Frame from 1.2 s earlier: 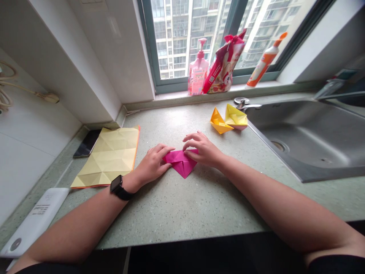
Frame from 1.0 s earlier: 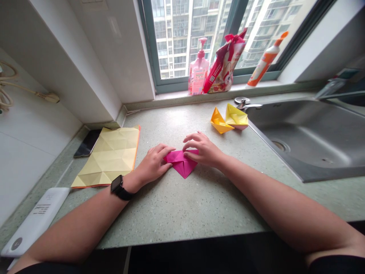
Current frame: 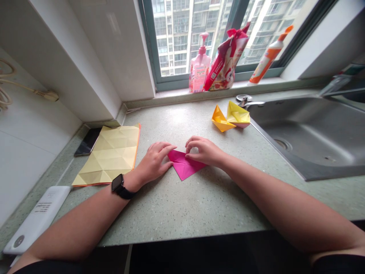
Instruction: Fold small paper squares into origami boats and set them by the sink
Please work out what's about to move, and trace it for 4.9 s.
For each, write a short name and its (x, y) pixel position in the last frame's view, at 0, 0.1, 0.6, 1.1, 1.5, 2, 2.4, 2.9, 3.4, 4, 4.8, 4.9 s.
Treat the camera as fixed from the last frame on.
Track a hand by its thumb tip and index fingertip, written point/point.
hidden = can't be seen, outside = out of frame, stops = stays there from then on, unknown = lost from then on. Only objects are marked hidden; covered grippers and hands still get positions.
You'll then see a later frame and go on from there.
pink origami paper: (184, 164) (183, 160) (179, 139) (168, 145) (168, 145) (176, 146) (179, 149) (180, 155) (179, 157) (179, 156) (177, 158) (176, 158)
left hand: (173, 161)/(178, 148) (173, 158)/(174, 141) (175, 156)/(175, 144) (175, 156)/(161, 137) (172, 154)/(164, 136) (171, 157)/(167, 132) (172, 159)/(174, 137) (175, 169)/(177, 150) (180, 176)/(182, 152) (180, 186)/(188, 163) (177, 168)/(177, 148) (178, 168)/(176, 148)
right hand: (186, 155)/(187, 156) (186, 151)/(187, 152) (186, 144)/(187, 147) (180, 159)/(171, 155) (179, 161)/(170, 153) (182, 151)/(176, 144) (188, 142)/(184, 146) (185, 146)/(183, 146) (184, 157)/(183, 157) (185, 164)/(180, 152) (176, 171)/(173, 151) (176, 171)/(173, 150)

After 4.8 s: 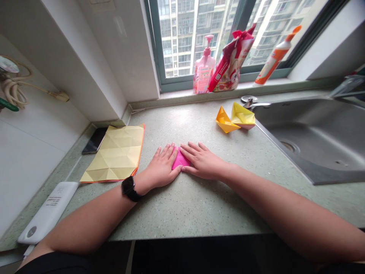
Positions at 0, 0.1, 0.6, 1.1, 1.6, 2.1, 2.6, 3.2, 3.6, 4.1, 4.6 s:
pink origami paper: (180, 158) (180, 158) (181, 159) (180, 158) (184, 162) (184, 165) (183, 162) (179, 158) (181, 163) (182, 165) (182, 166)
left hand: (181, 168)/(180, 148) (181, 168)/(180, 148) (182, 167)/(181, 149) (182, 166)/(180, 149) (184, 171)/(188, 155) (186, 176)/(182, 150) (182, 175)/(183, 172) (172, 163)/(176, 163) (173, 162)/(175, 163) (174, 157)/(171, 162) (174, 158)/(174, 156)
right hand: (179, 171)/(176, 151) (179, 170)/(176, 151) (180, 169)/(176, 149) (180, 168)/(178, 147) (186, 150)/(183, 138) (185, 159)/(179, 148) (186, 156)/(178, 150) (186, 161)/(180, 163) (187, 159)/(185, 163) (186, 156)/(186, 158) (183, 159)/(177, 158)

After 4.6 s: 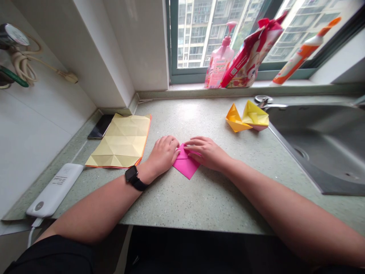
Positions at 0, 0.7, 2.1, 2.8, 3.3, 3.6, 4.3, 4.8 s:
left hand: (179, 151)/(179, 150) (178, 163)/(182, 165) (180, 167)/(185, 165) (174, 163)/(173, 168) (173, 163)/(172, 167) (175, 169)/(173, 165) (179, 167)/(182, 167) (181, 167)/(181, 170)
right hand: (188, 154)/(181, 153) (187, 156)/(179, 154) (186, 157)/(183, 141) (199, 155)/(194, 138) (201, 145)/(195, 140) (199, 153)/(191, 147) (196, 155)/(192, 156) (195, 154)/(192, 155)

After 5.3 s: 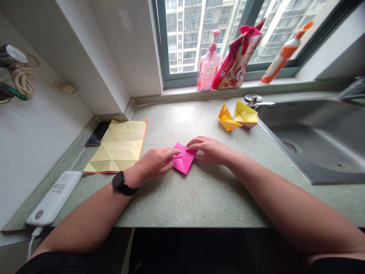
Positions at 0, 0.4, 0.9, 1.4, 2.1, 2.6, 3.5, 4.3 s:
pink origami paper: (183, 158) (181, 152) (181, 142) (191, 145) (178, 153) (178, 150) (180, 153) (181, 152)
left hand: (173, 161)/(181, 155) (177, 157)/(179, 155) (169, 144)/(172, 144) (177, 159)/(182, 152) (178, 162)/(178, 164) (172, 158)/(175, 159) (172, 156)/(171, 154) (175, 158)/(187, 157)
right hand: (192, 157)/(187, 155) (188, 152)/(187, 153) (191, 141)/(189, 141) (196, 135)/(191, 129) (185, 160)/(181, 162) (188, 155)/(183, 158) (189, 152)/(184, 149) (188, 149)/(183, 147)

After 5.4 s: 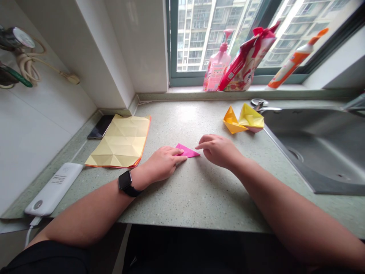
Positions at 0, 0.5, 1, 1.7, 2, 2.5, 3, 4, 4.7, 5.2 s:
left hand: (180, 162)/(189, 163) (174, 161)/(180, 165) (160, 162)/(162, 168) (176, 163)/(183, 161) (178, 164)/(184, 163) (178, 164)/(178, 168) (169, 162)/(165, 168) (177, 156)/(178, 158) (176, 151)/(176, 149) (178, 150)/(181, 144)
right hand: (204, 150)/(195, 155) (198, 158)/(186, 162) (200, 158)/(186, 162) (197, 158)/(185, 161) (195, 161)/(182, 163) (205, 154)/(196, 160) (208, 155)/(198, 160) (192, 158)/(186, 153) (190, 152)/(187, 148) (190, 153)/(186, 137)

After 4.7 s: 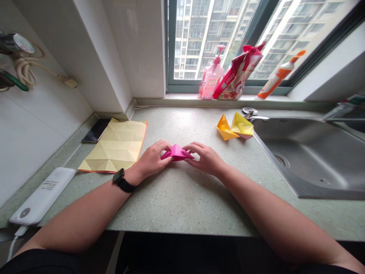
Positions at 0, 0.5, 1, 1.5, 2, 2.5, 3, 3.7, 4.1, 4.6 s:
left hand: (171, 156)/(172, 155) (173, 156)/(177, 149) (175, 151)/(173, 147) (172, 153)/(173, 149) (174, 155)/(177, 152) (175, 162)/(181, 159) (175, 167)/(181, 168) (174, 174)/(180, 175) (173, 166)/(178, 163) (175, 165)/(175, 153)
right hand: (185, 158)/(182, 154) (185, 159)/(182, 143) (186, 152)/(184, 148) (189, 149)/(186, 147) (184, 155)/(181, 154) (183, 159)/(180, 157) (181, 160)/(177, 154) (180, 164)/(177, 155) (180, 165)/(177, 155) (184, 159)/(183, 154)

